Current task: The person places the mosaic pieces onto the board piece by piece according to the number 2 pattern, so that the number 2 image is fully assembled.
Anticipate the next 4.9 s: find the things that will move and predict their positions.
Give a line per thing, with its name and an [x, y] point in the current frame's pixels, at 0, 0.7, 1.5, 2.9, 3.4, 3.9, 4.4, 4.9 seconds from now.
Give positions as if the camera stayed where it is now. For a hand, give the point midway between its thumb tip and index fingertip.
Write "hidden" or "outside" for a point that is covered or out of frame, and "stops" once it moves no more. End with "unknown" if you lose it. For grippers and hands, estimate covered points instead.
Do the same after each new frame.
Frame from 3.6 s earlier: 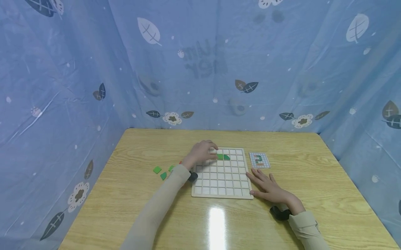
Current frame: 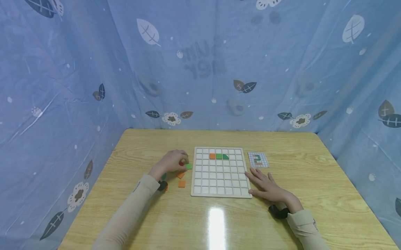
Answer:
light green square tile: [189, 167] [192, 164] [199, 163] [212, 162] [217, 162] [220, 162] [223, 163] [225, 163]
left hand: [188, 168] [191, 165] [199, 164] [212, 162] [217, 163] [222, 164] [224, 164] [226, 164]

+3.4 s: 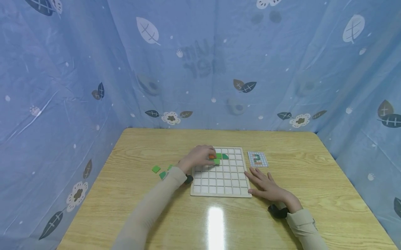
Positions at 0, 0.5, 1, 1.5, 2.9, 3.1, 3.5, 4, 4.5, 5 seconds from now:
light green square tile: [216, 162] [220, 162] [223, 162] stops
left hand: [217, 163] [221, 164] [224, 163] [226, 164] [226, 164] [226, 164] [224, 164] [219, 163] [211, 161] [203, 160]

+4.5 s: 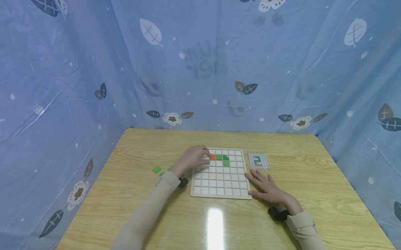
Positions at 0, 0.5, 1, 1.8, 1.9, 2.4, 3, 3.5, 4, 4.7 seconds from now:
left hand: [211, 161] [204, 161] [196, 161] [184, 164] [183, 165] [177, 168] [169, 173] [165, 177] [163, 178] [167, 175]

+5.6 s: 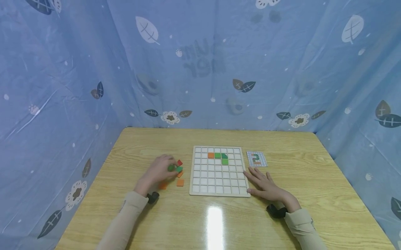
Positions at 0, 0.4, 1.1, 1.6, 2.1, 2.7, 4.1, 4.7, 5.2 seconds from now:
dark green quarter-circle tile: [179, 169] [186, 168] [201, 166] [208, 166] [212, 166] [219, 166] [224, 167] stops
left hand: [179, 172] [187, 170] [201, 168] [208, 168] [213, 169] [220, 169] [226, 170] stops

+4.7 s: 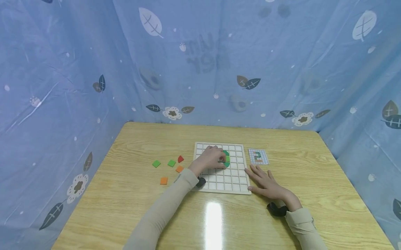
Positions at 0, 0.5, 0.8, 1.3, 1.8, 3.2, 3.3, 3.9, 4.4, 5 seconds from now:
left hand: [227, 167] [226, 165] [222, 164] [216, 163] [209, 161] [189, 159] [188, 160] [181, 163] [175, 164] [171, 164]

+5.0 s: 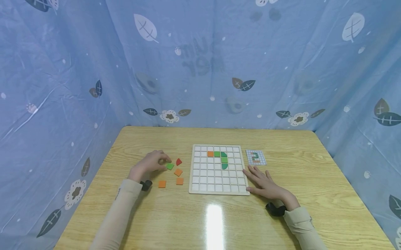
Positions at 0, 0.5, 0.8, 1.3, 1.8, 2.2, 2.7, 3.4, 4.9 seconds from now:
light green square tile: [170, 166] [170, 166] [171, 165] [177, 164] [184, 164] [191, 164] [197, 163] [204, 162] [216, 166]
left hand: [169, 166] [170, 167] [171, 167] [177, 166] [184, 166] [190, 165] [197, 165] [205, 165] [217, 168]

